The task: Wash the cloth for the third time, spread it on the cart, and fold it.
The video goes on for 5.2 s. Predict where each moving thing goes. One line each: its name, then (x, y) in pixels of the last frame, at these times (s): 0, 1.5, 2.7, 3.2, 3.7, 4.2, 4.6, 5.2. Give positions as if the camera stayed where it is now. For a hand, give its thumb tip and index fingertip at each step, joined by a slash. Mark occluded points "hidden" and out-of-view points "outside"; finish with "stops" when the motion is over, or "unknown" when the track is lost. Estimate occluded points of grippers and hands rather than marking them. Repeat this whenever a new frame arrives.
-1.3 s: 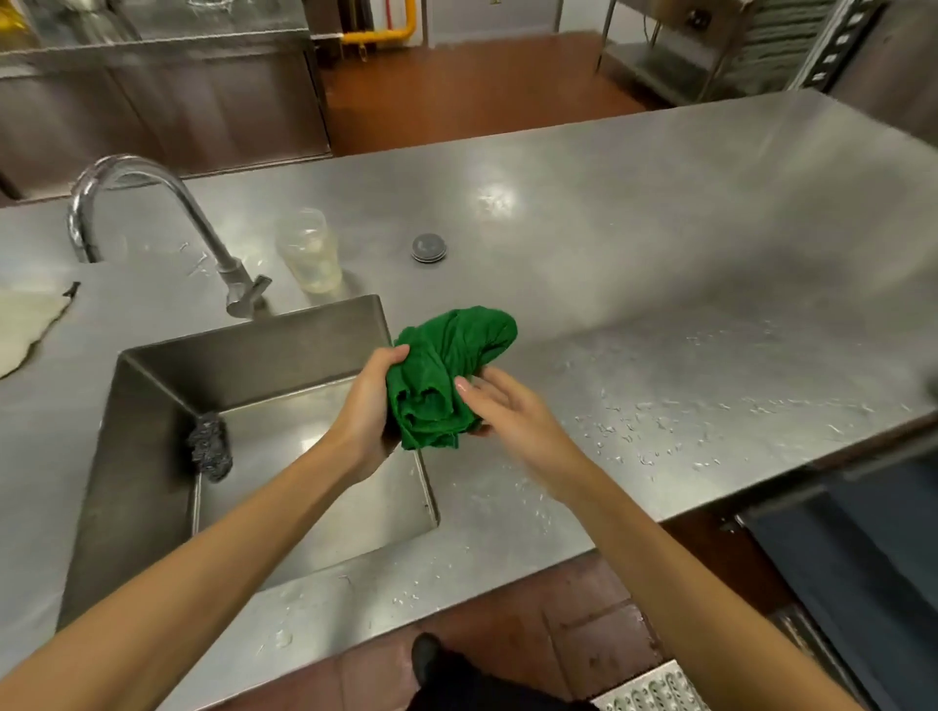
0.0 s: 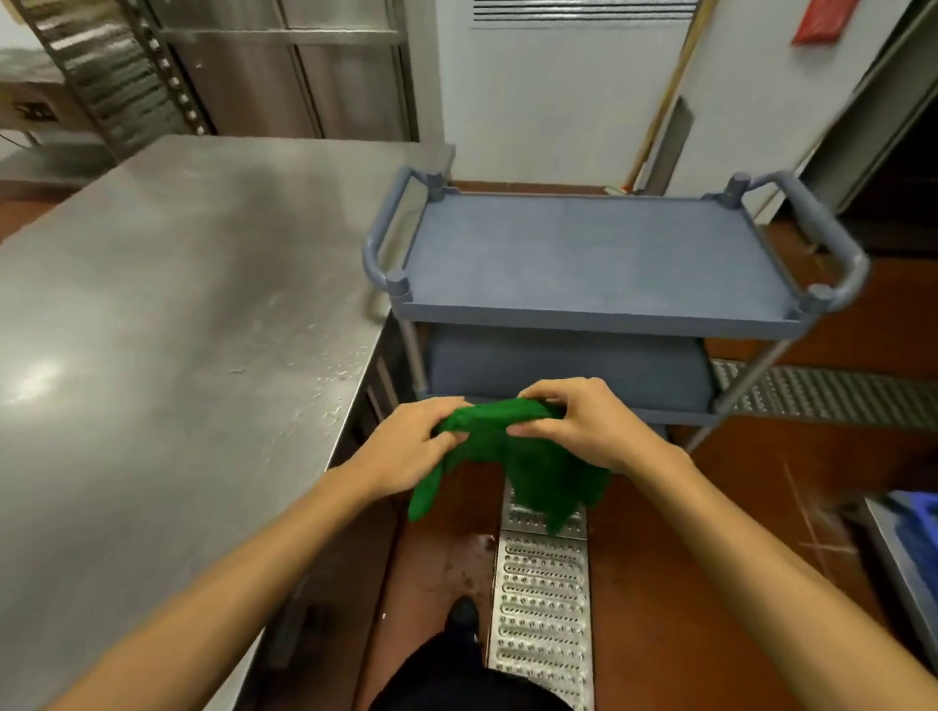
green cloth: (513, 452) (559, 396) (516, 436) (511, 416) (503, 373) (502, 382) (502, 384) (504, 392)
left hand: (466, 433)/(480, 413) (532, 394)/(511, 380) (484, 431)/(478, 423) (480, 400)/(481, 399) (470, 383)/(475, 373) (471, 394)/(472, 390) (474, 395)/(472, 392) (474, 406)/(474, 403)
right hand: (508, 429)/(507, 401) (590, 401)/(605, 392) (538, 425)/(544, 419) (531, 404)/(536, 402) (529, 372)/(529, 367) (535, 394)/(528, 381) (538, 397)/(530, 385) (538, 409)/(531, 396)

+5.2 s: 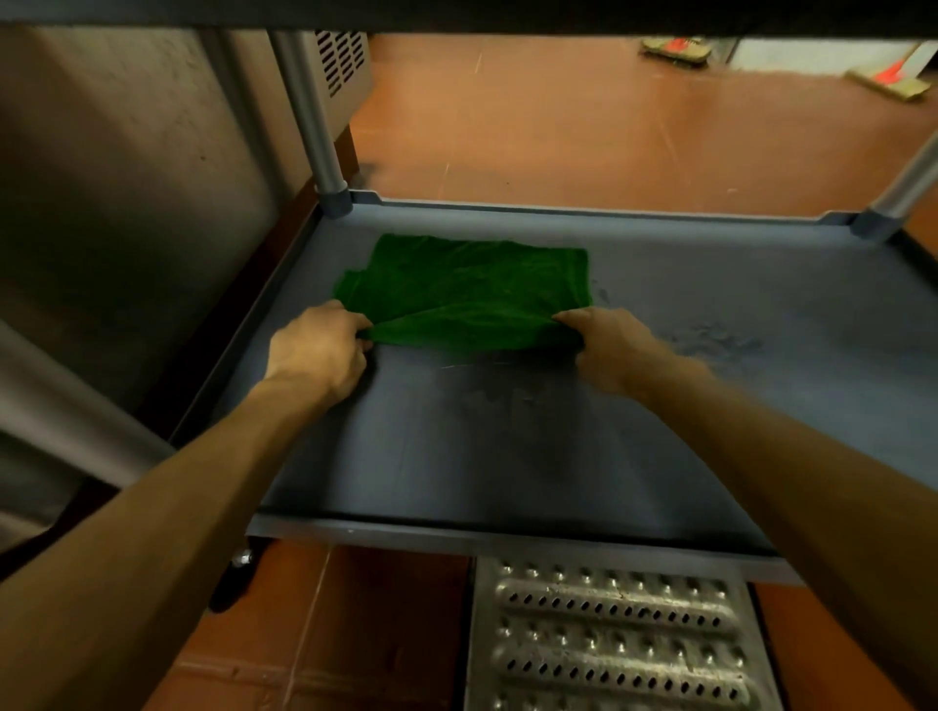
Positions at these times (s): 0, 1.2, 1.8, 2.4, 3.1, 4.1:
green cloth: (469, 293) (469, 371) (472, 438) (470, 465) (476, 451) (471, 490)
left hand: (366, 337)/(369, 331) (352, 425)/(345, 433) (329, 508)/(333, 481) (318, 489)/(293, 521) (382, 444)/(381, 403) (386, 485)/(367, 498)
right hand: (586, 349)/(559, 309) (574, 396)/(593, 422) (610, 467)/(619, 492) (613, 467)/(612, 498) (564, 433)/(563, 393) (566, 485)/(556, 488)

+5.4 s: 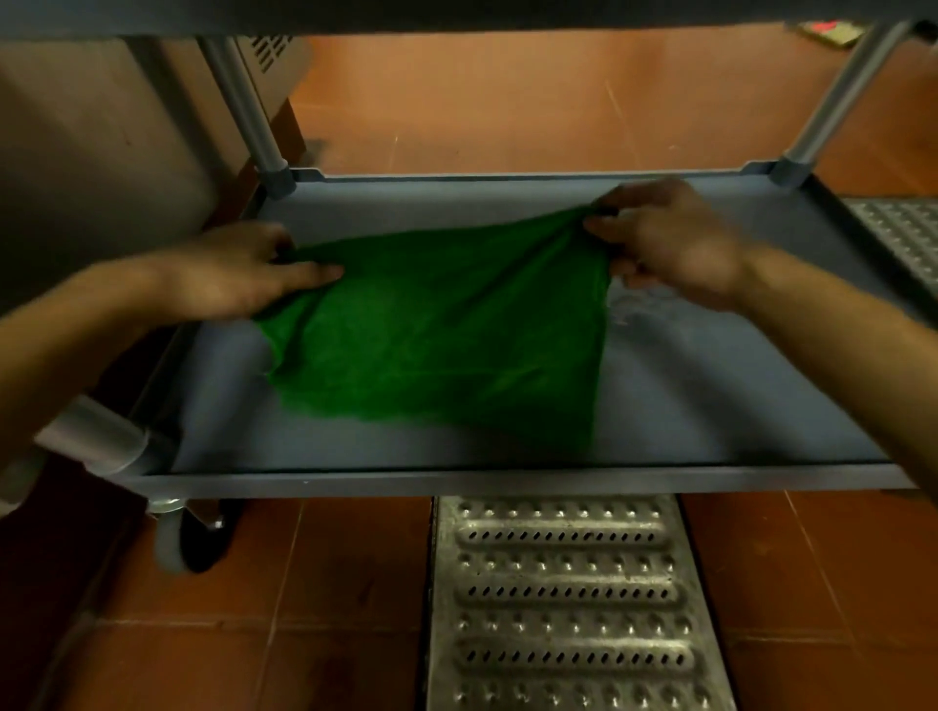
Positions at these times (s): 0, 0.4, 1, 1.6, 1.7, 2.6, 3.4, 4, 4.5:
green cloth: (447, 330) (492, 289) (551, 215) (543, 233) (544, 233) (556, 267) (559, 332) (564, 371) (577, 447)
left hand: (342, 266)/(310, 275) (406, 239)/(377, 227) (471, 220)/(471, 205) (452, 275)/(459, 266) (452, 274)/(458, 266) (449, 304)/(455, 292) (429, 381)/(443, 375) (418, 410)/(429, 418) (403, 457)/(437, 462)
right hand: (589, 220)/(581, 228) (636, 190)/(636, 190) (660, 218)/(646, 215) (651, 269)/(639, 262) (655, 269)/(642, 263) (678, 316)/(669, 310) (703, 388)/(689, 376) (726, 415)/(704, 417) (772, 450)/(775, 487)

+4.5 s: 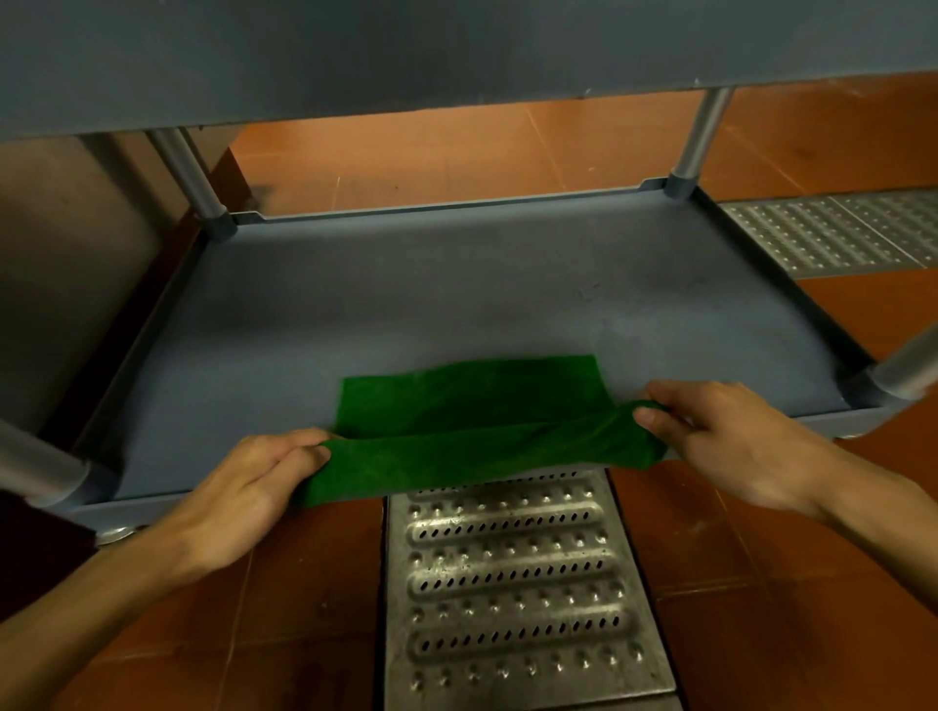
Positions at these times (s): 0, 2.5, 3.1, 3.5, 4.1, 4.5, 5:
green cloth: (476, 425) (627, 218) (621, 242) (624, 254) (628, 287) (629, 310) (636, 343)
left hand: (325, 450)/(360, 454) (555, 204)/(548, 196) (553, 266)/(545, 261) (554, 283)/(547, 276) (546, 319)/(537, 312) (539, 341)/(531, 332) (522, 366)/(524, 361)
right hand: (636, 410)/(639, 439) (727, 226)/(716, 225) (721, 282)/(703, 276) (734, 299)/(717, 293) (758, 336)/(742, 332) (761, 362)/(746, 360) (787, 377)/(787, 399)

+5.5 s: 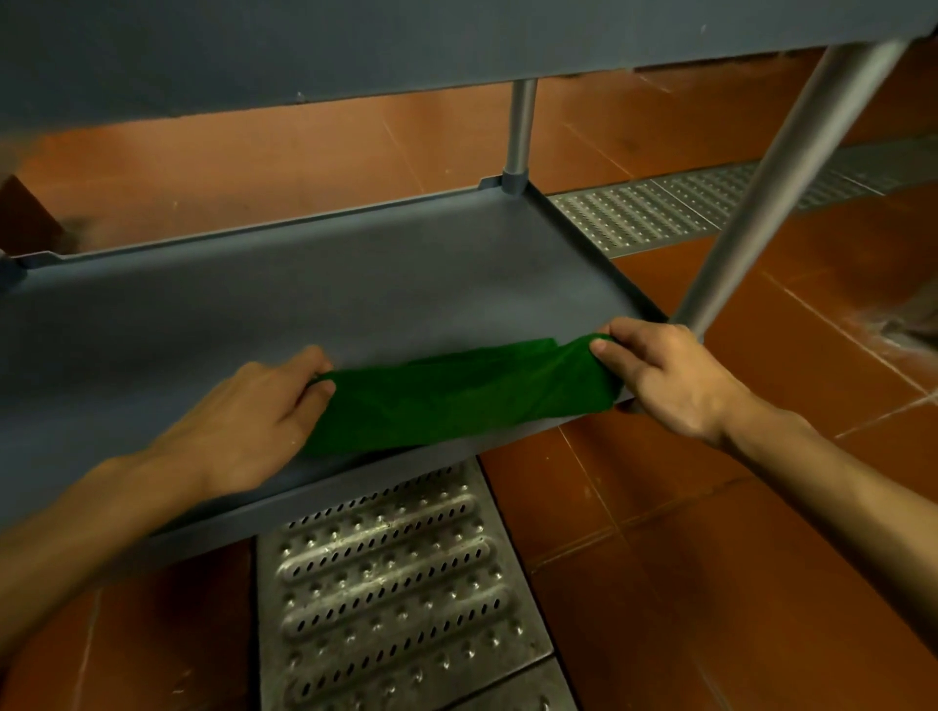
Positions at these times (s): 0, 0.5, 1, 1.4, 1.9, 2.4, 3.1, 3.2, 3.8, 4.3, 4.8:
green cloth: (462, 393) (437, 352) (436, 368) (434, 363) (565, 342) (543, 361) (462, 387) (447, 392) (340, 425) (249, 455) (130, 495)
left hand: (331, 384)/(327, 398) (316, 301)/(315, 304) (400, 417)/(392, 376) (403, 387)/(401, 381) (534, 375)/(533, 367) (516, 403)/(518, 398) (431, 432)/(435, 427) (415, 436)/(419, 431) (301, 475)/(310, 467) (192, 519)/(208, 501) (44, 573)/(68, 554)
right hand: (594, 338)/(606, 367) (572, 245)/(562, 261) (491, 376)/(482, 341) (503, 365)/(497, 358) (640, 325)/(625, 313) (577, 368)/(584, 376) (497, 391)/(506, 399) (486, 394)/(493, 403) (381, 427)/(389, 431) (280, 456)/(300, 463) (152, 497)/(184, 496)

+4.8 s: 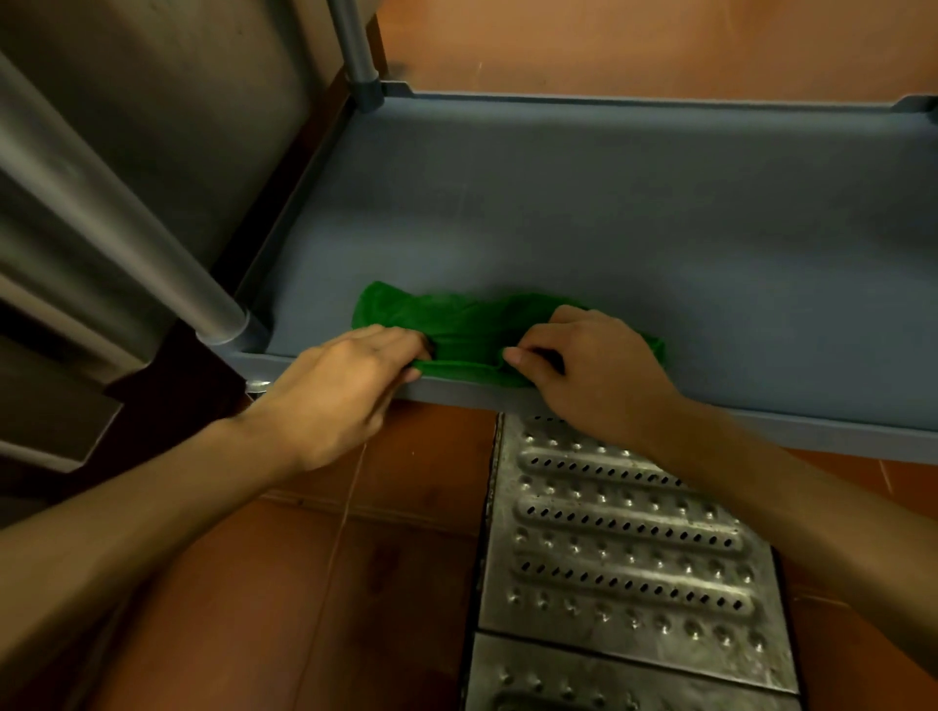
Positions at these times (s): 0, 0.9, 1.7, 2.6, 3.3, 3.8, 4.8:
green cloth: (484, 334) (390, 322) (560, 332) (774, 346) (911, 349) outside (860, 334)
left hand: (416, 371)/(424, 363) (301, 368)/(328, 340) (517, 370)/(529, 355) (733, 384)/(741, 370) (904, 398)/(903, 370) outside (814, 347)/(781, 287)
right hand: (507, 344)/(514, 354) (436, 347)/(439, 349) (658, 364)/(647, 362) (926, 390)/(903, 373) outside outside (915, 364)/outside

